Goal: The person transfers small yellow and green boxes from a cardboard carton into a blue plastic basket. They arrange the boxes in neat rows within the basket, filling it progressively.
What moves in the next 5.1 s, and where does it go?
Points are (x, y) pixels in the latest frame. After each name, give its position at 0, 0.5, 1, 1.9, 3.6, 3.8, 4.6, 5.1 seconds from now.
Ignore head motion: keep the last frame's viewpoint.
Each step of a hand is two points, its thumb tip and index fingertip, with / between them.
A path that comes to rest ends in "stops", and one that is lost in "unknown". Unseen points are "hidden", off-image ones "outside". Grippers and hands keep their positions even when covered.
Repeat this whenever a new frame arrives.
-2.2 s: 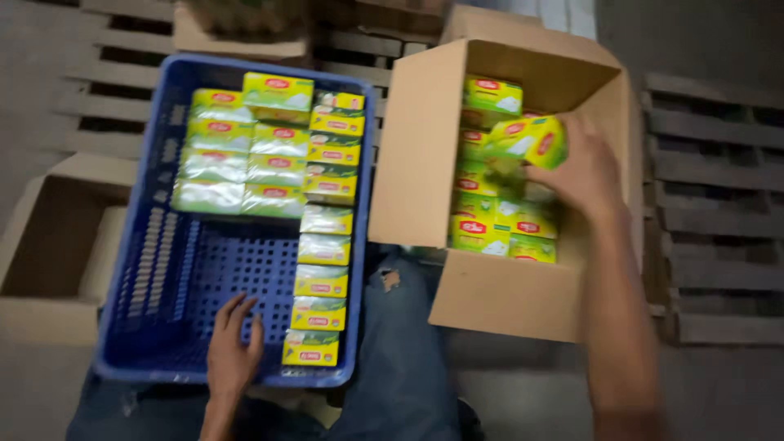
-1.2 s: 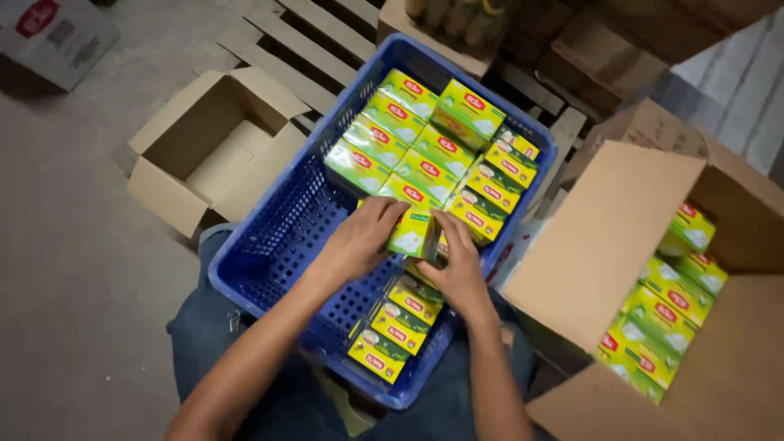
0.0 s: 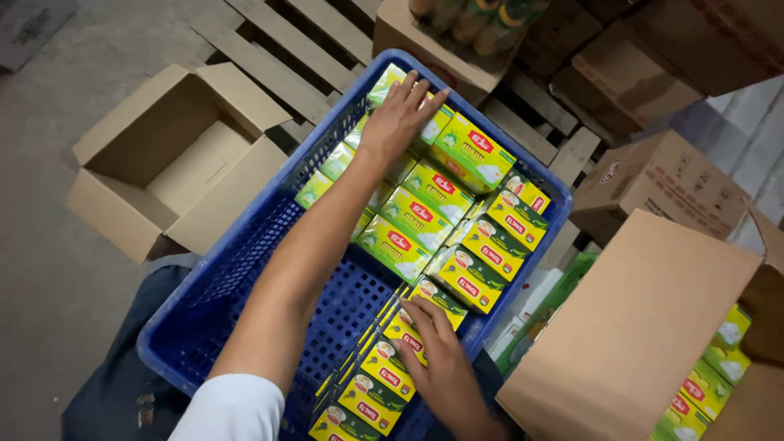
yellow-green tea box: (733, 326) (733, 326) (733, 326) (733, 326) (738, 350) (745, 385) (520, 352) (374, 327)
left hand: (397, 117)/(446, 91) (404, 116)/(445, 92) (404, 126)/(431, 96) (402, 196)/(428, 161) unknown
right hand: (397, 340)/(400, 303) (395, 345)/(398, 307) (394, 346)/(396, 305) (411, 402)/(415, 354) (695, 377)/(739, 353) (723, 429)/outside (514, 396)/(574, 341) (388, 363)/(399, 300)

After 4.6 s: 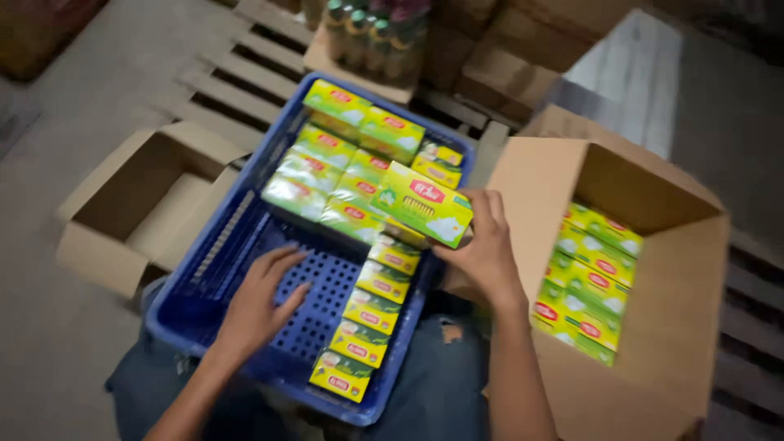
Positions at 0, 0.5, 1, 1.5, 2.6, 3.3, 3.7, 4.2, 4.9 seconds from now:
yellow-green tea box: (423, 205) (336, 248) (339, 171) (380, 153) stops
yellow-green tea box: (554, 320) (554, 320) (554, 320) (554, 320) (554, 320) (554, 320) (554, 320) (556, 309) (587, 309)
left hand: (306, 285)/(306, 253) (332, 276)/(337, 223) (331, 174)/(342, 152) (379, 161)/(393, 143) (382, 168)/(399, 142) (323, 288)/(327, 255) (301, 328)/(300, 299) (300, 320)/(299, 297) (306, 320)/(307, 296)
right hand: (435, 248)/(457, 193) (355, 280)/(351, 228) (368, 226)/(380, 190) (376, 217)/(383, 192) (371, 237)/(373, 211) (459, 356)/(451, 328) (600, 336)/(606, 302) (576, 342)/(566, 292) (602, 351)/(613, 306)

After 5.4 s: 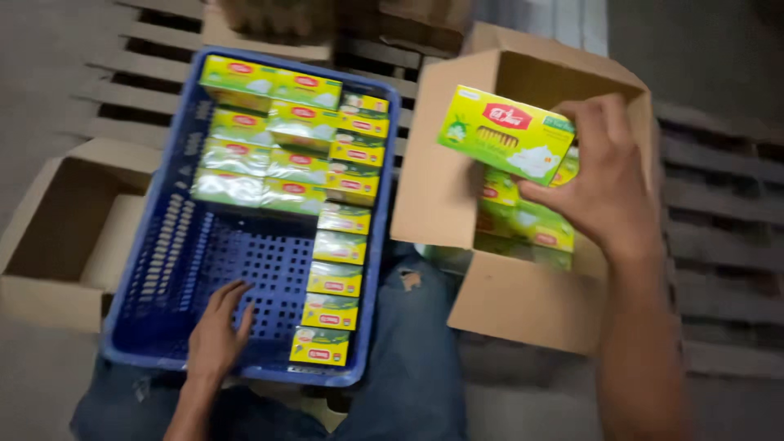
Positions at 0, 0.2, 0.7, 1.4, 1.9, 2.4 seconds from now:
yellow-green tea box: (506, 135) (400, 142) (254, 238) (209, 181) (225, 114) (234, 114)
left hand: (251, 309)/(250, 286) (255, 300)/(253, 278) (258, 278)/(228, 229) (216, 193)/(220, 155) (246, 121)/(256, 97) (227, 135)/(263, 97)
right hand: (527, 184)/(559, 114) (425, 188)/(442, 126) (280, 262)/(266, 212) (263, 222)/(263, 174) (262, 220)/(260, 184) (271, 222)/(270, 192)

